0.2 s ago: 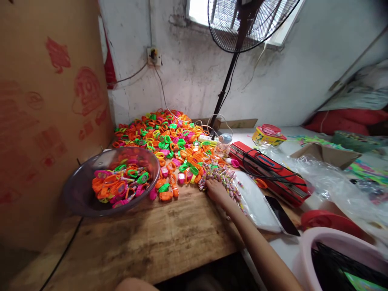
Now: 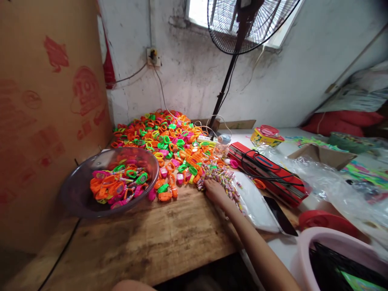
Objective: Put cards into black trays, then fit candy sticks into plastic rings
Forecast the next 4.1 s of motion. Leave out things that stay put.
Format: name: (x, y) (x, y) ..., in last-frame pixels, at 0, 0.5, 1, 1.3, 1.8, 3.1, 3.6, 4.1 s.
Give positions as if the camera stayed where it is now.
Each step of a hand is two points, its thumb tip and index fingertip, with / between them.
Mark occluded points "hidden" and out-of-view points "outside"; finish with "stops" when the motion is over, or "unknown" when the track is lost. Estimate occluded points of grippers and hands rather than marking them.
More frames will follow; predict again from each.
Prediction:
orange plastic ring: (165, 196) (165, 196) (165, 196) (169, 200) (176, 208) (122, 188) hidden hidden
wrapped candy stick: hidden hidden hidden (205, 196) (201, 206) (143, 183) hidden hidden
green plastic ring: (162, 188) (162, 188) (162, 188) (162, 188) (162, 188) (162, 188) (172, 195) (171, 192)
wrapped candy stick: hidden hidden hidden hidden hidden hidden (202, 193) (184, 193)
right hand: (202, 191)/(203, 186) (202, 190)/(203, 185) (207, 190)/(206, 187) (208, 200)/(205, 199) (200, 206)/(198, 193) (203, 200)/(200, 192) (201, 196)/(198, 192) (186, 197)/(184, 190)

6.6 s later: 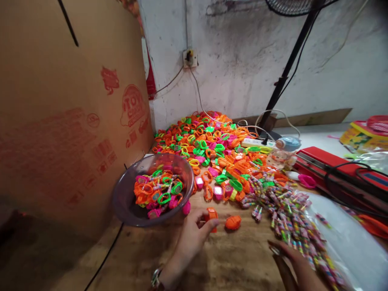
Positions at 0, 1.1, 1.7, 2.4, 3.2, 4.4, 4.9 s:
orange plastic ring: (212, 218) (203, 225) (209, 253) hidden hidden hidden hidden
wrapped candy stick: (275, 251) (216, 230) (213, 254) hidden hidden hidden hidden
pink plastic ring: (186, 208) (186, 208) (186, 208) (189, 201) (211, 212) (206, 228) (204, 243)
wrapped candy stick: hidden hidden hidden hidden (246, 219) (224, 233) (213, 245)
left hand: (218, 221)/(216, 225) (208, 236)/(216, 235) (208, 246)/(206, 256) (186, 218)/(195, 202) (215, 218)/(207, 212) (214, 239)/(220, 237) (206, 241)/(211, 247)
right hand: (270, 255)/(259, 238) (220, 240)/(214, 224) (212, 255)/(214, 266) (259, 213)/(251, 207) (255, 224)/(245, 213) (220, 243)/(223, 219) (214, 246)/(218, 251)

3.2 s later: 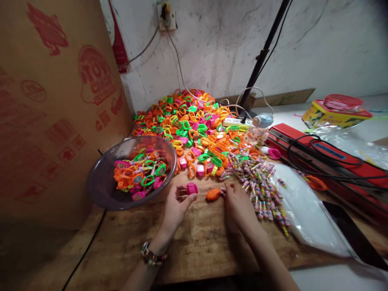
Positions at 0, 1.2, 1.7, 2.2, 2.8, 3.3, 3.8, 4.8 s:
pink plastic ring: (192, 189) (185, 204) (184, 217) (163, 185) hidden hidden hidden hidden
wrapped candy stick: (223, 191) (202, 205) (193, 217) (177, 180) hidden hidden hidden hidden
orange plastic ring: (213, 195) (213, 195) (213, 195) (213, 195) (216, 191) (208, 200) (126, 172) hidden
wrapped candy stick: hidden hidden hidden hidden (234, 190) (218, 201) hidden hidden
left hand: (196, 194)/(189, 190) (193, 211)/(199, 209) (187, 215)/(192, 218) (171, 191)/(166, 183) (217, 197)/(218, 198) (211, 205)/(212, 210) (167, 179)/(162, 168) (203, 195)/(197, 181)
right hand: (230, 194)/(223, 186) (198, 214)/(201, 193) (194, 218)/(198, 221) (221, 203)/(230, 188) (237, 195)/(231, 189) (216, 207)/(217, 199) (226, 187)/(223, 178) (213, 197)/(207, 188)

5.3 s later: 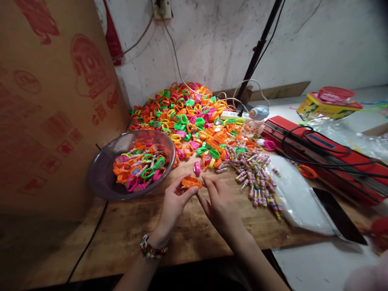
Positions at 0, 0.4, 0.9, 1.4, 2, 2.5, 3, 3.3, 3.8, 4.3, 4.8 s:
orange plastic ring: (192, 183) (189, 191) (135, 144) stops
wrapped candy stick: (203, 185) (200, 193) hidden hidden hidden hidden hidden hidden hidden hidden hidden
pink plastic ring: (197, 168) (197, 168) (197, 168) (198, 168) (200, 179) (194, 182) (182, 192) hidden hidden hidden hidden
wrapped candy stick: hidden hidden hidden (221, 167) (215, 177) (204, 177) (192, 192) hidden hidden hidden hidden
bunch of colorful plastic rings: hidden hidden hidden hidden hidden hidden hidden (184, 133) (173, 144) (181, 154) (196, 174)
left hand: (199, 188)/(192, 175) (194, 189)/(191, 182) (183, 163)/(176, 153) (202, 169)/(199, 166) (202, 186)/(203, 188) (194, 188)/(197, 192) (183, 192)/(185, 198) (140, 171)/(138, 165) unknown
right hand: (199, 191)/(201, 179) (197, 195)/(197, 193) (223, 172)/(218, 168) (220, 171)/(217, 168) (215, 180)/(210, 171) (209, 185)/(201, 170) (191, 192)/(192, 193) (179, 145)/(181, 130) (159, 145)/(158, 135) unknown

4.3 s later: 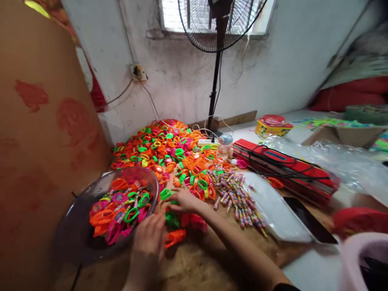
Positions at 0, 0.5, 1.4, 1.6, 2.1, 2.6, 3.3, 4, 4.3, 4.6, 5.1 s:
bunch of colorful plastic rings: (168, 188) (183, 208) stops
orange plastic ring: hidden (172, 240) (171, 233) (173, 234) (176, 239) (181, 257) (112, 220) stops
orange plastic ring: hidden (158, 227) (158, 227) (158, 227) (158, 227) (158, 227) (165, 224) (173, 232) (171, 233) (173, 234) (177, 237)
wrapped candy stick: hidden hidden hidden hidden hidden hidden hidden (198, 222) (188, 232) (187, 233) (188, 236)
left hand: (160, 227)/(162, 214) (175, 239)/(173, 229) (170, 225)/(174, 220) (172, 230)/(175, 220) (179, 242)/(177, 226) (179, 246)/(185, 259) (159, 228)/(160, 214) (173, 234)/(166, 220) (172, 233)/(166, 225) (179, 238)/(169, 229) (182, 241)/(172, 233)

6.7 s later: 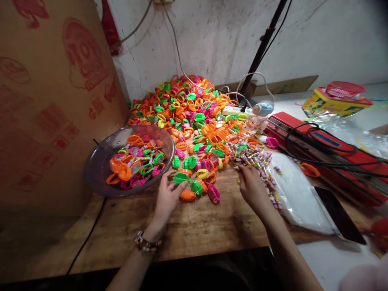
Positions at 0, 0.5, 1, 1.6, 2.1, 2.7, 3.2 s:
green plastic ring: (181, 178) (189, 186) (188, 190) (157, 175) hidden hidden hidden
wrapped candy stick: (238, 171) (203, 185) (203, 187) (174, 171) hidden hidden hidden
left hand: (185, 181)/(181, 171) (193, 191)/(188, 179) (195, 194)/(187, 180) (167, 180)/(156, 168) (189, 201)/(191, 198) (193, 203)/(192, 199) (194, 205)/(194, 199)
right hand: (239, 174)/(234, 168) (206, 191)/(199, 181) (203, 193)/(199, 181) (213, 185)/(215, 173) (246, 170)/(242, 168) (206, 202)/(197, 191) (201, 205)/(196, 191)

